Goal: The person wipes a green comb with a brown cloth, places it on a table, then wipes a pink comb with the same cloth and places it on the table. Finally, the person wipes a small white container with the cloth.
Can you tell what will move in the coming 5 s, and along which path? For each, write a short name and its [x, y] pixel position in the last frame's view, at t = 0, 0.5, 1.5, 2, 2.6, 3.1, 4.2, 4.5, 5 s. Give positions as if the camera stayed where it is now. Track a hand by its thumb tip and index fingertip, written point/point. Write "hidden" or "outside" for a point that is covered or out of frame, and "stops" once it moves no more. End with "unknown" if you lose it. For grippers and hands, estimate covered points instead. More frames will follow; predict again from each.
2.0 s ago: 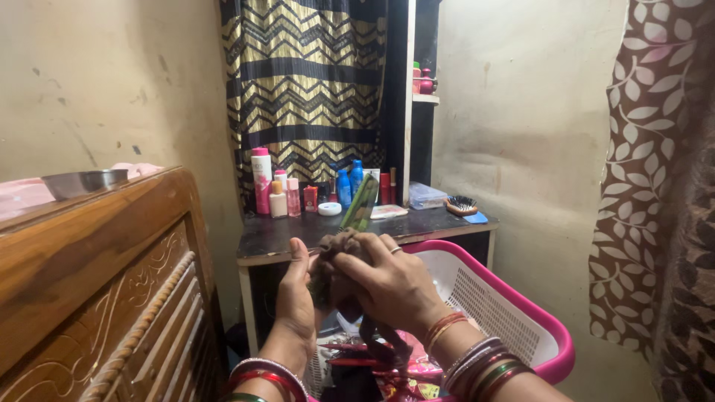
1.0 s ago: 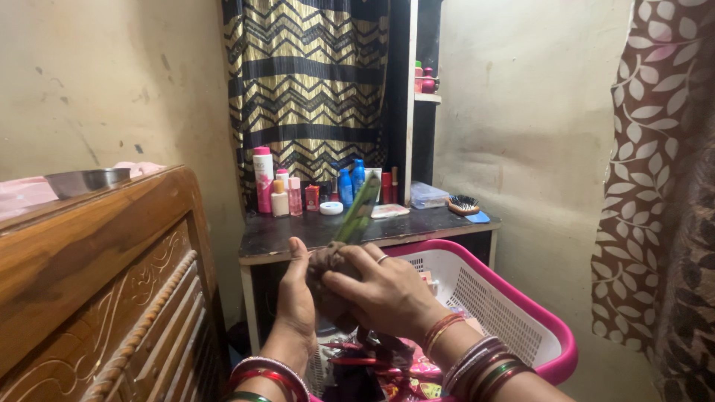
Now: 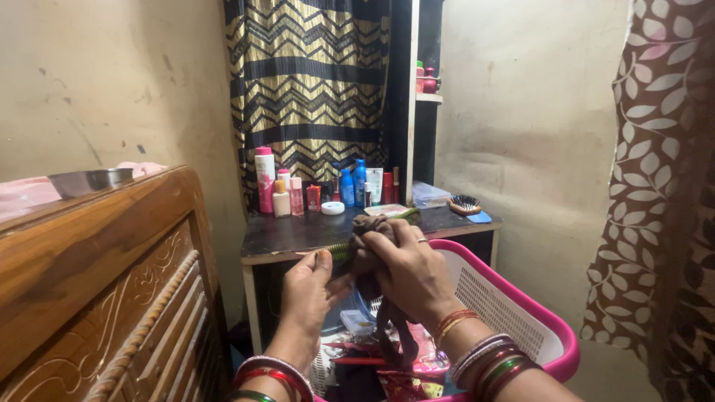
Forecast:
green comb: [349, 247] [340, 254] [335, 264] [344, 264] [341, 266] [344, 264] [334, 266] [329, 265] [322, 269]
brown cloth: [374, 274] [356, 283] [371, 282] [370, 290] [372, 300] [371, 286] [371, 310] [376, 309] [371, 316]
left hand: [323, 249]/[345, 250] [338, 250]/[346, 247] [318, 249]/[321, 240] [339, 255]/[338, 253] [326, 254]/[324, 253] [335, 260]/[338, 249] [320, 256]/[318, 253] [307, 251]/[302, 251] [295, 250]/[292, 252]
right hand: [374, 264]/[366, 233] [359, 283]/[343, 232] [381, 269]/[364, 216] [373, 275]/[359, 235] [364, 281]/[358, 254] [372, 267]/[363, 230] [366, 289]/[354, 258] [368, 276]/[364, 250] [359, 301]/[352, 266]

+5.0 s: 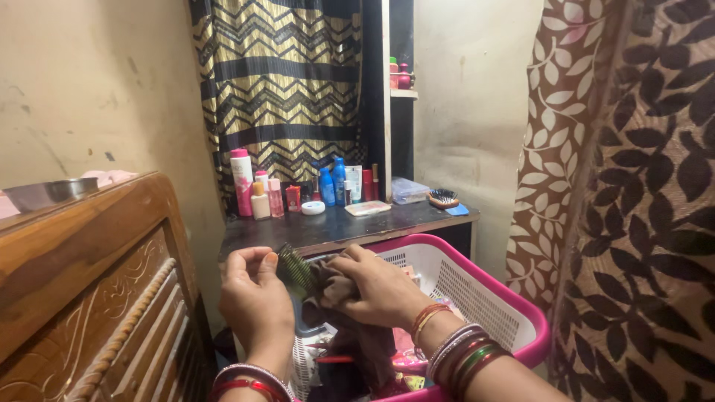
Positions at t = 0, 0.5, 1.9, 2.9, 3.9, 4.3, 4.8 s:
green comb: [297, 274] [310, 249] [307, 240] [318, 248] [284, 242] [262, 257] [270, 257]
brown cloth: [349, 318] [354, 313] [326, 277] [344, 271] [328, 298] [329, 308] [328, 312]
left hand: [270, 256]/[266, 259] [307, 256]/[301, 258] [288, 263]/[288, 250] [307, 258]/[308, 250] [279, 260]/[278, 262] [252, 267]/[249, 270] [260, 265]/[250, 265]
right hand: [335, 303]/[329, 269] [340, 279]/[339, 258] [337, 288]/[320, 245] [345, 274]/[333, 222] [334, 311]/[306, 270] [342, 311]/[311, 272] [335, 312]/[311, 280]

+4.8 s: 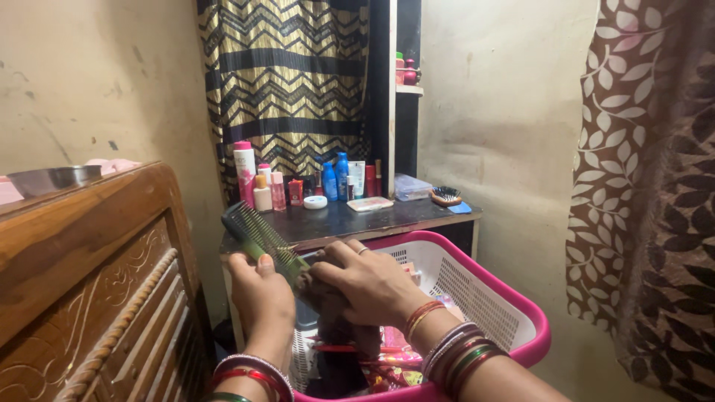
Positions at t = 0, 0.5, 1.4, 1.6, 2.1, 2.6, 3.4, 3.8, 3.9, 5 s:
green comb: [274, 248] [292, 247] [296, 254] [307, 254] [307, 234] [301, 244] [288, 246] [313, 242] stops
brown cloth: [331, 304] [342, 292] [358, 308] [353, 262] [341, 282] [348, 308] [352, 314] [365, 309] [368, 308] [375, 277]
left hand: [263, 256]/[253, 256] [286, 256]/[282, 248] [279, 254]/[268, 247] [292, 260]/[283, 247] [292, 261]/[286, 238] [288, 251]/[285, 241] [273, 246]/[265, 239] [274, 233]/[292, 229] [274, 232]/[305, 230] [264, 254]/[284, 241]
right hand: [338, 304]/[314, 272] [338, 285]/[324, 251] [353, 282]/[347, 257] [357, 243]/[353, 215] [347, 271]/[333, 226] [339, 283]/[333, 261] [339, 283]/[333, 254] [351, 267]/[355, 249] [356, 264]/[361, 246] [360, 250]/[374, 218]

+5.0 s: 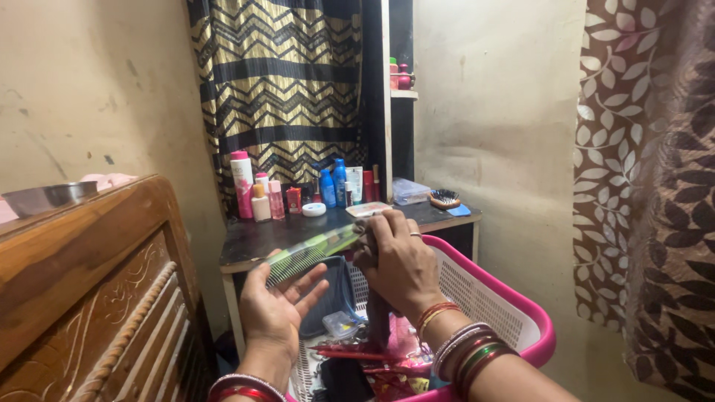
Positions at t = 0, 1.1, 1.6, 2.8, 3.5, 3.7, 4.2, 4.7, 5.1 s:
green comb: [315, 251] [307, 268] [317, 265] [303, 258] [313, 245] [325, 263] [327, 255] [339, 217] [364, 193]
brown cloth: [374, 285] [344, 294] [364, 295] [367, 305] [380, 317] [380, 317] [380, 317] [380, 317] hidden
left hand: [262, 266]/[282, 252] [271, 249]/[308, 257] [258, 248]/[293, 259] [226, 273]/[242, 269] [231, 269]/[258, 265] [247, 265]/[279, 261] [250, 248]/[285, 248] [278, 183]/[293, 197] [311, 167]/[288, 172]
right hand: [359, 258]/[371, 225] [334, 283]/[325, 252] [366, 276]/[350, 237] [365, 285]/[358, 253] [385, 247]/[389, 211] [389, 258]/[389, 211] [386, 258]/[373, 236] [394, 234]/[378, 212] [419, 199]/[399, 192]

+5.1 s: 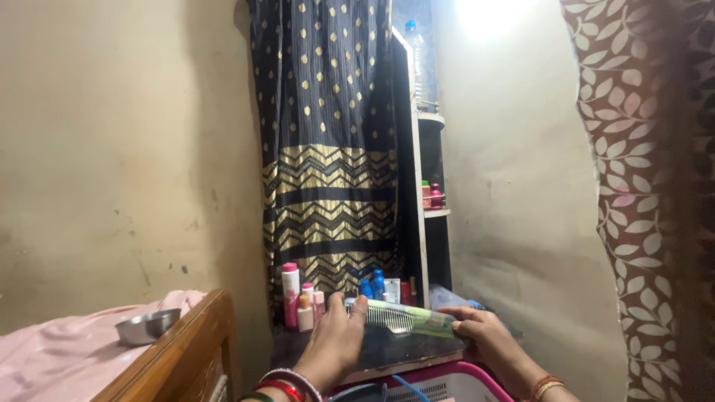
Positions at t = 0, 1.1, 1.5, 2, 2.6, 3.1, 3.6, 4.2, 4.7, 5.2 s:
green comb: [404, 318] [473, 300] [489, 309] [493, 311] [470, 307] [460, 336] [441, 344] [424, 338] stops
left hand: [359, 298]/[338, 296] [384, 294]/[362, 273] [412, 304]/[392, 279] [420, 307]/[404, 284] [415, 320]/[399, 295] [424, 338]/[422, 324] [422, 369]/[408, 351] [418, 360]/[397, 350] [420, 359]/[396, 345] [421, 360]/[398, 344]
right hand: [456, 326]/[436, 316] [508, 320]/[505, 308] [515, 318]/[513, 313] [513, 323]/[517, 318] [509, 321]/[506, 311] [506, 331]/[495, 323] [482, 341]/[476, 329] [467, 351]/[462, 342] [465, 349]/[458, 344] [464, 349]/[454, 342]

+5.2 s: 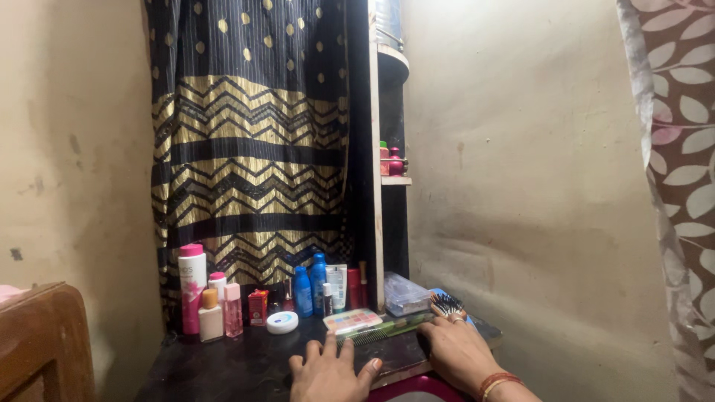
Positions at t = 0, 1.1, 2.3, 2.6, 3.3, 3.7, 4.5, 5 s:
left hand: [377, 362]/[345, 339] [356, 392]/[330, 370] outside outside outside outside outside outside
right hand: [434, 343]/[420, 332] [435, 384]/[425, 373] outside outside outside/[394, 381] outside outside outside

